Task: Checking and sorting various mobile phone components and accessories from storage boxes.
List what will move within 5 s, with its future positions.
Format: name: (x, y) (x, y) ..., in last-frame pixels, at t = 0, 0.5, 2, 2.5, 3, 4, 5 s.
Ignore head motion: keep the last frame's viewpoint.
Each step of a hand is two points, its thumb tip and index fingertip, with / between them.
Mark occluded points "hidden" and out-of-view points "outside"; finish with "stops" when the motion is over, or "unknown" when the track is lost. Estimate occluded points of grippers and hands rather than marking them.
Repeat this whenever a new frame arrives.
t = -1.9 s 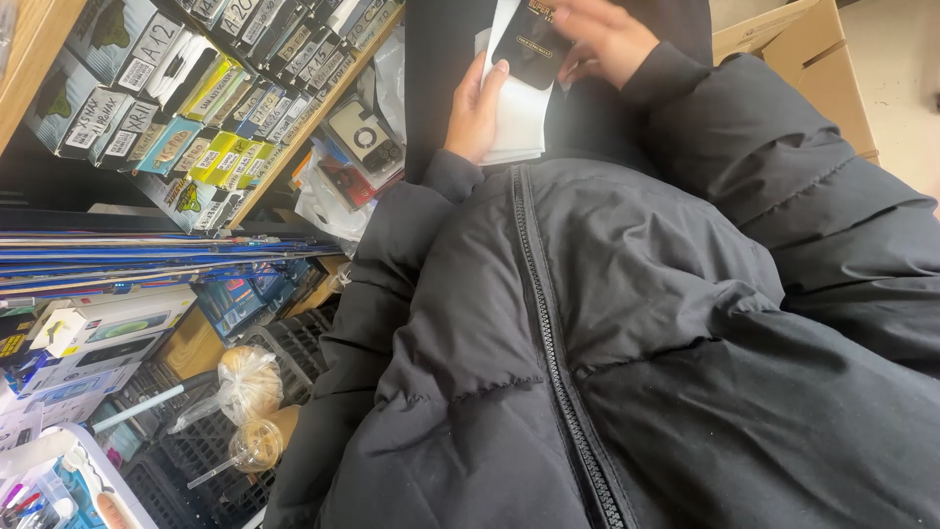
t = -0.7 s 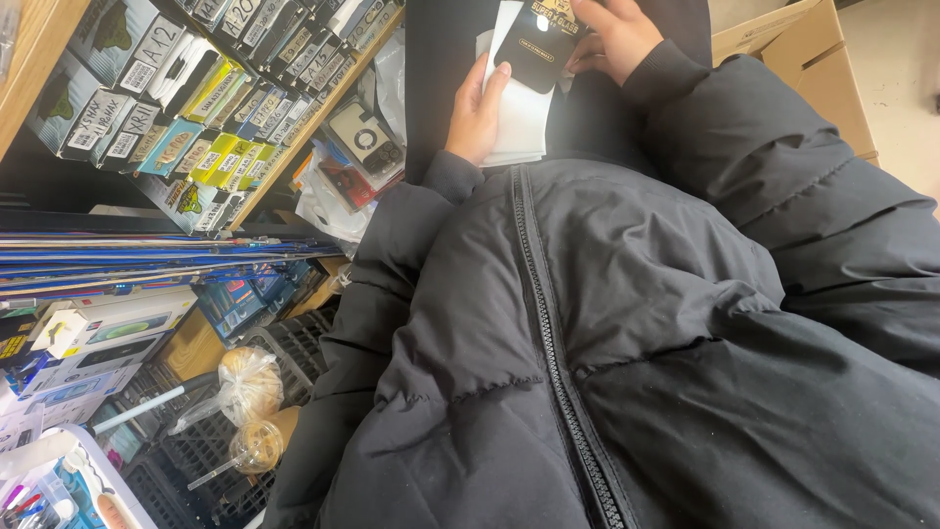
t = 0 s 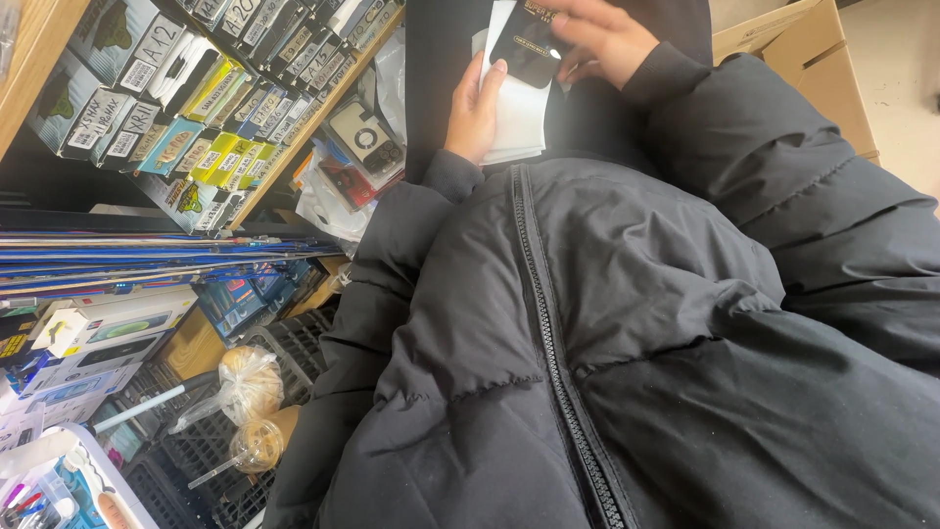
left hand: (499, 61)/(506, 45) (500, 61)/(509, 46) (492, 61)/(506, 54) (490, 59)/(506, 48) (487, 58)/(500, 66) (497, 61)/(506, 46) (503, 63)/(516, 50)
right hand: (556, 20)/(529, 5) outside/(581, 4) (540, 68)/(509, 67) outside/(566, 22) (558, 12)/(558, 33) (550, 40)/(521, 27) outside

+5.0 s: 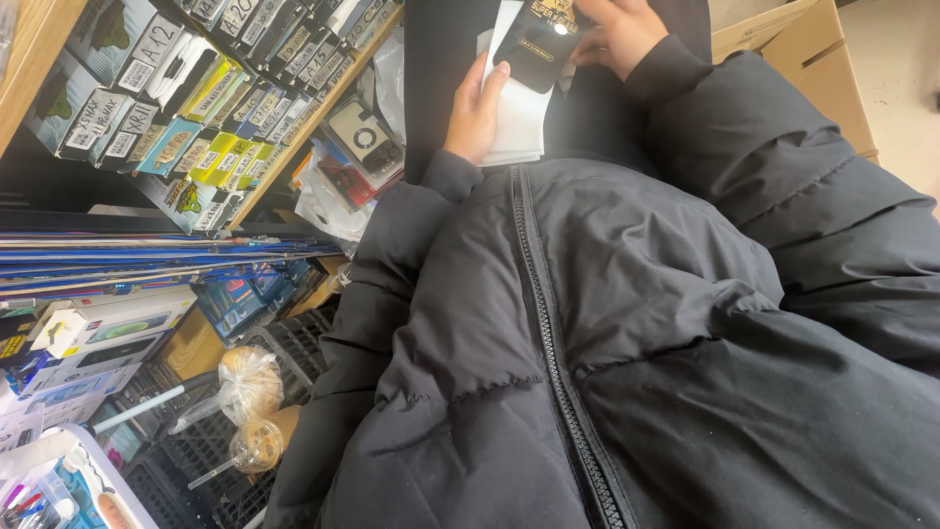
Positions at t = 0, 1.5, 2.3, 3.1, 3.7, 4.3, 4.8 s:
black screen protector with gold print: (542, 35) (537, 25) (534, 30) (529, 22) (533, 28) (543, 35) (543, 35)
left hand: (502, 63)/(516, 50) (497, 62)/(502, 46) (494, 62)/(491, 45) (488, 60)/(498, 46) (492, 61)/(497, 44) (502, 65)/(513, 49) (502, 67)/(505, 49)
right hand: outside (539, 61)/(509, 63) outside/(582, 15) (539, 73)/(511, 78) (572, 1)/(567, 20) outside (560, 9)/(549, 7)

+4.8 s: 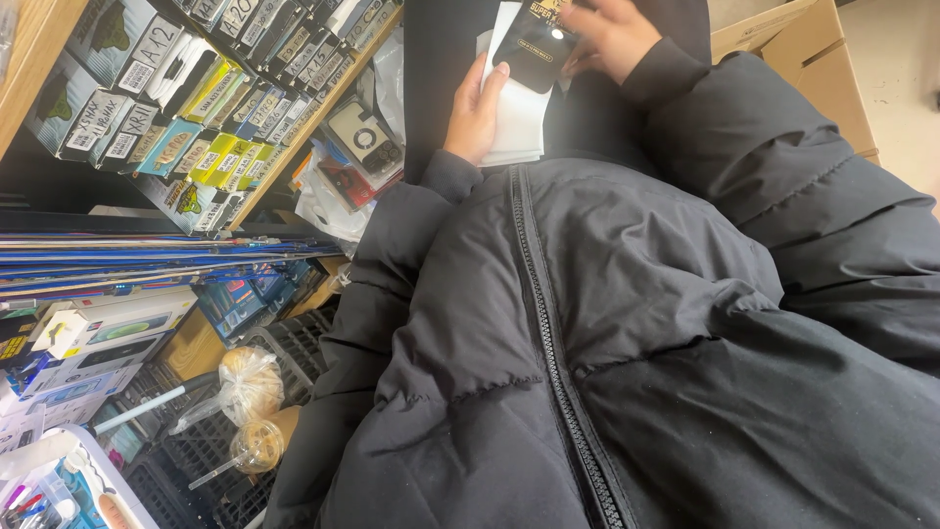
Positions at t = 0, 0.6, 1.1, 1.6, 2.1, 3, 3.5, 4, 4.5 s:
black screen protector with gold print: (542, 34) (538, 31) (527, 26) (529, 20) (529, 20) (536, 23) (539, 23) (539, 35) (545, 37)
left hand: (501, 65)/(505, 48) (497, 63)/(508, 51) (491, 59)/(504, 50) (489, 57)/(503, 48) (487, 59)/(499, 68) (495, 59)/(506, 48) (494, 62)/(507, 46) (502, 64)/(514, 53) (504, 66)/(519, 55)
right hand: (559, 8)/(548, 6) (564, 6)/(555, 12) (553, 29)/(524, 15) (539, 67)/(511, 77) (539, 72)/(512, 82) (540, 63)/(512, 64) (539, 71)/(503, 58) (552, 34)/(524, 10) (572, 8)/(562, 11)

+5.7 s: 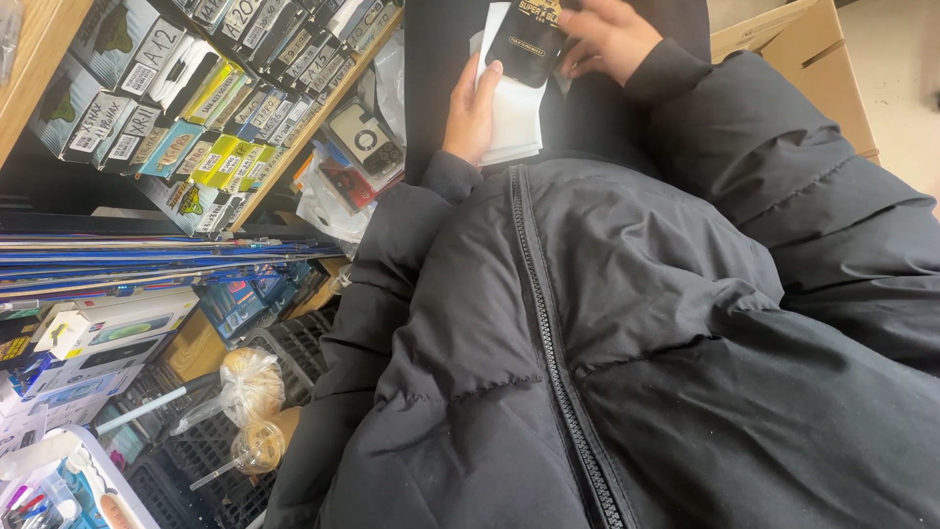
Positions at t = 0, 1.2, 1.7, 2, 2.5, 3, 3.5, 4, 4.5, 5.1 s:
black screen protector with gold print: (535, 31) (527, 25) (524, 24) (526, 23) (537, 31) (539, 31) (551, 25) (568, 20) (568, 12) (561, 19)
white protective sleeve: (514, 101) (509, 101) (508, 100) (510, 102) (514, 103) (515, 102) (534, 107) (539, 103) stops
stack of white sleeved screen protectors: (511, 151) (509, 149) (508, 148) (510, 148) (511, 154) (511, 153) (493, 117) (498, 125) (501, 66) (499, 62)
left hand: (494, 64)/(492, 46) (487, 61)/(501, 51) (483, 61)/(483, 45) (488, 62)/(498, 69) (496, 64)/(509, 53) (497, 64)/(507, 51) (521, 73)/(529, 75) (513, 68)/(534, 66) (533, 81)/(547, 78) (528, 75)/(504, 108)
right hand: (555, 14)/(543, 19) (542, 63)/(514, 63) (564, 6)/(560, 25) (542, 67)/(528, 89) outside/(565, 13) outside/(572, 7) outside/(563, 16) outside/(607, 9) (608, 19)/(611, 23) (607, 12)/(620, 18)

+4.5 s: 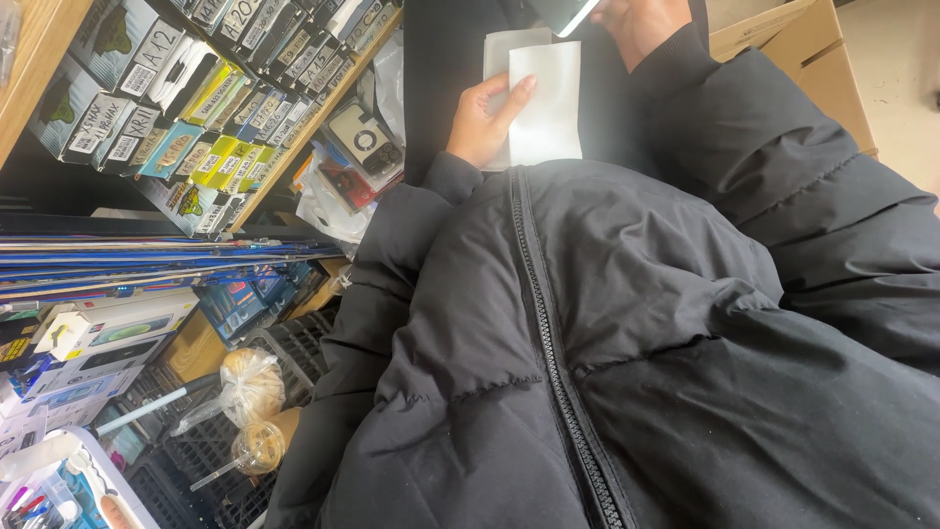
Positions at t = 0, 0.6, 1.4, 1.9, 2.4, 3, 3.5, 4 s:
white protective sleeve: (545, 103) (545, 103) (542, 107) (546, 85) (545, 82) (529, 84) (529, 91) (758, 29)
stack of white sleeved screen protectors: (499, 66) (498, 62) (497, 60) (497, 56) (496, 56) (485, 56) (488, 51) (520, 108)
left hand: (532, 81)/(546, 78) (526, 75)/(503, 108) (519, 71)/(505, 106) (514, 70)/(501, 105) (512, 69)/(513, 101) (501, 65)/(522, 83) (502, 65)/(519, 71) (520, 73)/(541, 84)
right hand: (607, 18)/(610, 22) (605, 12)/(619, 17) outside/(569, 18) outside outside (552, 25)/(551, 21) (552, 30)/(560, 25) outside/(878, 27)

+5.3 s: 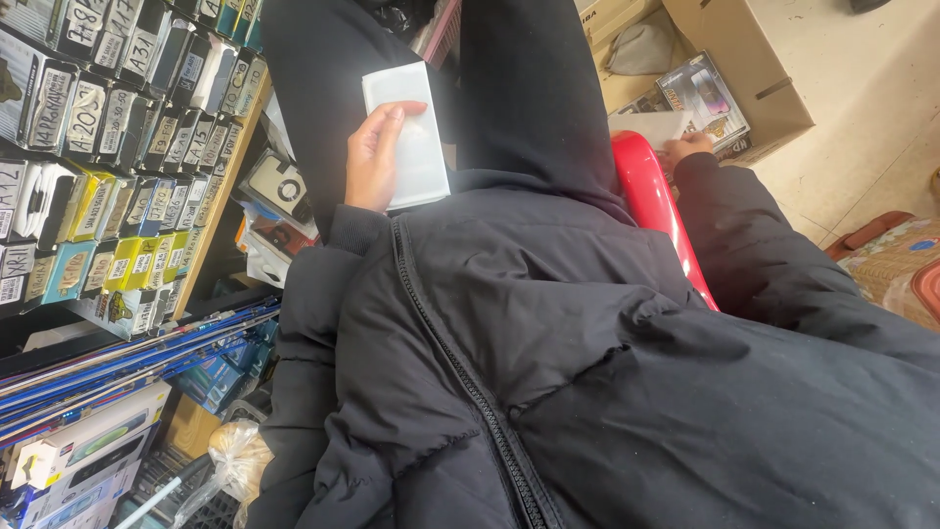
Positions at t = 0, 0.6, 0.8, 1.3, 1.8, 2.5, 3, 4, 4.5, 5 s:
stack of white sleeved screen protectors: (407, 141) (406, 139) (396, 142) (384, 147) (388, 141) (388, 149) stops
black screen protector with gold print: hidden hidden hidden hidden hidden hidden hidden (420, 29) (399, 37) outside
left hand: (398, 108)/(426, 106) (394, 127)/(413, 106) (393, 124)/(402, 104) (385, 127)/(379, 96) (367, 118)/(371, 91) (385, 124)/(384, 109) (419, 139)/(398, 123) (406, 128)/(391, 121) (394, 123)/(394, 125) (379, 118)/(389, 126)
right hand: (665, 144)/(674, 140) (632, 71)/(634, 95) outside/(520, 9) (387, 72)/(391, 69) (392, 53)/(398, 55) (392, 62)/(405, 85) (390, 67)/(401, 75) (412, 25)/(431, 52) (377, 61)/(399, 81) outside

